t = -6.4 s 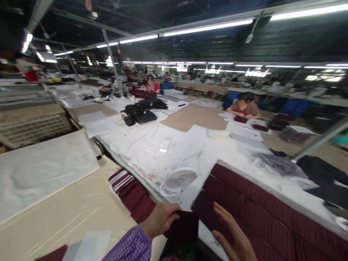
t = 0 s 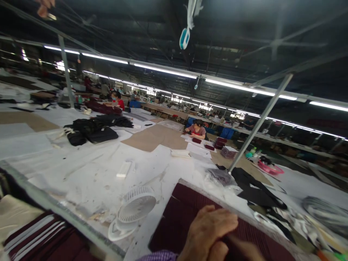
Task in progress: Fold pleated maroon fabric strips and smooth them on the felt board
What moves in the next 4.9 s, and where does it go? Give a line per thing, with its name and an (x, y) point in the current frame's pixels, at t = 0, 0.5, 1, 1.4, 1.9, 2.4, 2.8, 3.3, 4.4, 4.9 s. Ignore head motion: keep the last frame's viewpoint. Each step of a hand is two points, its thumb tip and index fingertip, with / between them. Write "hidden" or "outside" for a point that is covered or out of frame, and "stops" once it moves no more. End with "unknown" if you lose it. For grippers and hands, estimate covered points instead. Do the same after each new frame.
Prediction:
left hand: (226, 241)/(234, 225) (232, 243)/(231, 244) (219, 253)/(218, 207) (214, 250)/(220, 250) (204, 227)/(205, 221) (219, 259)/(217, 241) (212, 250)/(210, 232) (226, 260)/(226, 249) (228, 241)/(220, 222) (236, 251)/(225, 226)

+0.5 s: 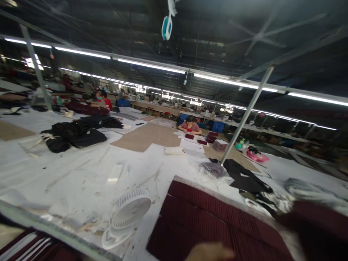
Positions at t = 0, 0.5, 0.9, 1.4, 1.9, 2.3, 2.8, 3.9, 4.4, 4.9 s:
stack of maroon fabric pieces: hidden outside outside (203, 259) outside (211, 257) outside (228, 258) stops
left hand: (222, 234)/(221, 235) (209, 251)/(208, 203) (206, 244)/(211, 242) (195, 222)/(196, 216) (210, 252)/(208, 235) (204, 245)/(202, 226) (217, 253)/(216, 241) (218, 234)/(211, 215) (226, 243)/(216, 218) (230, 250)/(220, 224)

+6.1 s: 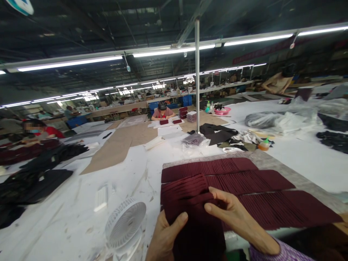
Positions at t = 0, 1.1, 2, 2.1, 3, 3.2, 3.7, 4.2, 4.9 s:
left hand: (188, 210)/(187, 192) (186, 210)/(186, 194) (188, 211)/(189, 197) (187, 210)/(189, 196) (172, 199)/(183, 191) (184, 209)/(185, 194) (182, 210)/(183, 193) unknown
right hand: (205, 204)/(203, 208) (207, 213)/(203, 199) (206, 211)/(201, 190) (206, 212)/(201, 193) (201, 205)/(194, 202) (200, 203)/(196, 191) (199, 212)/(194, 188) (194, 205)/(187, 196) (196, 202)/(193, 182)

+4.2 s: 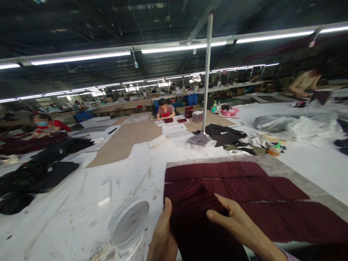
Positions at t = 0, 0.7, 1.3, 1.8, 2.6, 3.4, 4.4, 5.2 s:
stack of maroon fabric pieces: (200, 223) (201, 221) (201, 221) (205, 223) (207, 226) (204, 221) (203, 220) (200, 210)
right hand: (207, 213)/(198, 202) (209, 211)/(204, 187) (207, 217)/(197, 201) (211, 218)/(200, 203) (212, 214)/(210, 202) (215, 215)/(204, 201) (215, 221)/(203, 206) (207, 205)/(205, 196)

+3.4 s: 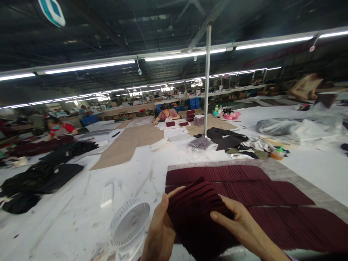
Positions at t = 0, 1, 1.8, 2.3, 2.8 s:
stack of maroon fabric pieces: (199, 219) (198, 218) (196, 210) (192, 211) (199, 201)
left hand: (167, 194)/(182, 186) (166, 194)/(179, 188) (191, 210)/(186, 191) (189, 204)/(183, 192) (197, 192)/(187, 186)
right hand: (210, 213)/(200, 201) (209, 218)/(199, 205) (203, 204)/(202, 197) (201, 201)/(203, 199) (230, 184)/(225, 183)

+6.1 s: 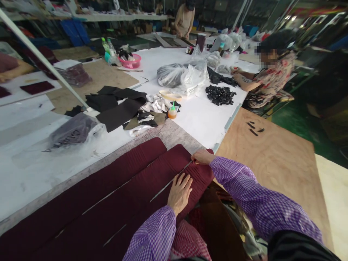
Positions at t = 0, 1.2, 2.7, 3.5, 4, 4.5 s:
right hand: (191, 161)/(192, 159) (202, 160)/(198, 159) (202, 163)/(200, 165) (199, 161)/(189, 163) (199, 162)/(187, 166) (201, 164)/(198, 160)

